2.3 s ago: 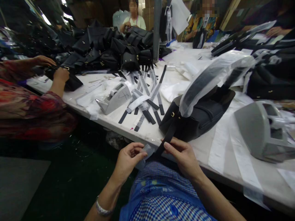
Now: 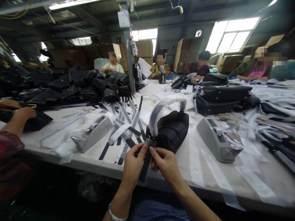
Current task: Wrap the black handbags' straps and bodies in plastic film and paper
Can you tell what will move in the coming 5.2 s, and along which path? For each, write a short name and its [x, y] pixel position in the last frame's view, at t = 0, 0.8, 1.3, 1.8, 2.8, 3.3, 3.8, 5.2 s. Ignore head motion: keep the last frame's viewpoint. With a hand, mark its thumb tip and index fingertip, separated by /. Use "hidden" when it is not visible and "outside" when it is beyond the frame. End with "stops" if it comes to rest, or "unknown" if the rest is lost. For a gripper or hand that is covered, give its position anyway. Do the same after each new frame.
black handbag: [171, 131] [170, 132] [169, 133] [170, 134] [166, 138] [167, 139] [168, 140] [170, 135]
clear plastic strap sleeve: [146, 161] [149, 153] [149, 158] [147, 168] [148, 156] [148, 158] [147, 159] [153, 165]
left hand: [147, 146]/[147, 145] [147, 165]/[153, 155] [147, 175]/[154, 166] [144, 178]/[149, 188] [151, 163]/[142, 158] unknown
right hand: [150, 148]/[150, 160] [152, 144]/[156, 161] [150, 150]/[153, 165] [151, 150]/[156, 165] [227, 137]/[226, 139] [255, 144]/[244, 147] [219, 162]/[215, 165] [147, 164]/[144, 164]

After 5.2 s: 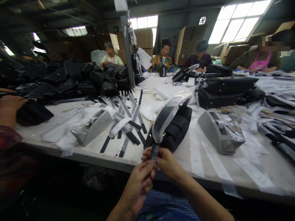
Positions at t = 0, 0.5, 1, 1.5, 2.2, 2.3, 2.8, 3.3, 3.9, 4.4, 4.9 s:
black handbag: [171, 128] [171, 127] [166, 137] [184, 135] [176, 136] [176, 137] [177, 136] [178, 134] stops
clear plastic strap sleeve: hidden hidden hidden hidden hidden hidden hidden [119, 124] [136, 138] [153, 165] [148, 181]
left hand: [154, 161]/[155, 167] [152, 158]/[154, 169] [156, 158]/[159, 168] [142, 143]/[133, 129] [163, 153]/[158, 143] [162, 153]/[159, 144] [126, 120]/[124, 117] [120, 117]/[118, 116] [139, 131]/[138, 130] [158, 161]/[156, 158] [149, 177]/[145, 176]
right hand: [147, 156]/[145, 156] [151, 152]/[145, 153] [191, 93]/[172, 100] [195, 38]/[189, 63] [195, 132]/[197, 127] [180, 151]/[180, 150] [167, 158]/[164, 164] [167, 157]/[164, 165] [166, 159]/[158, 160] [164, 162]/[165, 174] [166, 162]/[167, 173]

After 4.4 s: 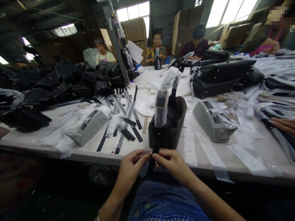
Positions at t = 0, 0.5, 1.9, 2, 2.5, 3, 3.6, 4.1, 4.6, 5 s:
clear plastic strap sleeve: [144, 160] [141, 175] [142, 182] [144, 179] [155, 158] [154, 155] [155, 150] [154, 148] [154, 149] [153, 145]
left hand: [149, 155]/[148, 152] [142, 171]/[139, 170] [144, 174]/[143, 172] [145, 169]/[145, 167] [155, 141]/[155, 139] [150, 138]/[152, 137] [155, 147]/[156, 144] [155, 163]/[160, 155] [154, 149]/[158, 147] [157, 153]/[153, 149]
right hand: [153, 155]/[156, 167] [155, 156]/[157, 166] [150, 153]/[153, 165] [150, 154]/[154, 165] [159, 143]/[158, 145] [155, 136]/[160, 148] [155, 136]/[158, 147] [154, 138]/[158, 152] [153, 136]/[158, 149] [213, 119]/[210, 118]

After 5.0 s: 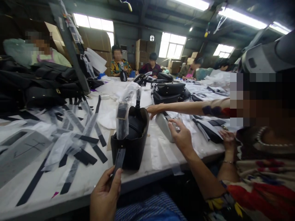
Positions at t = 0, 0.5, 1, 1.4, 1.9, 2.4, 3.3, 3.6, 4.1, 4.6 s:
clear plastic strap sleeve: [119, 162] [118, 162] [119, 164] [119, 166] [120, 170] [124, 170] [120, 171] [120, 170] [121, 169] [122, 167]
right hand: [167, 125]/[166, 124] [180, 119]/[176, 124] [174, 139]/[173, 142] [121, 163]/[124, 175] [124, 167]/[121, 175] [123, 172]/[116, 173] [124, 172]/[119, 167] [126, 172]/[122, 166] [114, 178]/[115, 177] [117, 165]/[114, 172]

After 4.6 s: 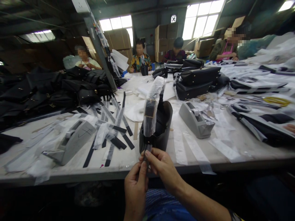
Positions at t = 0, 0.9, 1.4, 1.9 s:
clear plastic strap sleeve: [147, 155] [147, 161] [149, 160] hidden
left hand: [147, 162]/[149, 169] [148, 166]/[151, 166] [148, 144]/[133, 130] unknown
right hand: [144, 152]/[141, 157] [177, 131]/[171, 127] [172, 119]/[168, 110] [166, 110]/[162, 111]

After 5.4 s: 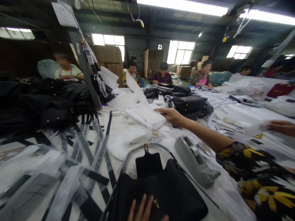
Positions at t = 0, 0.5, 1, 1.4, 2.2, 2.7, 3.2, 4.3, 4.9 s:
black handbag: hidden [143, 200] [145, 199] [147, 198] [152, 194] [152, 194] [152, 194] [152, 194] [150, 186]
white paper sheet: [137, 91] [149, 203] [145, 213] [146, 209] [155, 196] [156, 197] [156, 197] [152, 186] [156, 185]
right hand: [161, 114]/[154, 111] outside/[173, 202] outside/[151, 193] [163, 218]/[150, 200] [165, 209]/[156, 195] [168, 210]/[159, 209] [169, 213]/[160, 216] [167, 202]/[159, 181] [164, 171]/[161, 172]

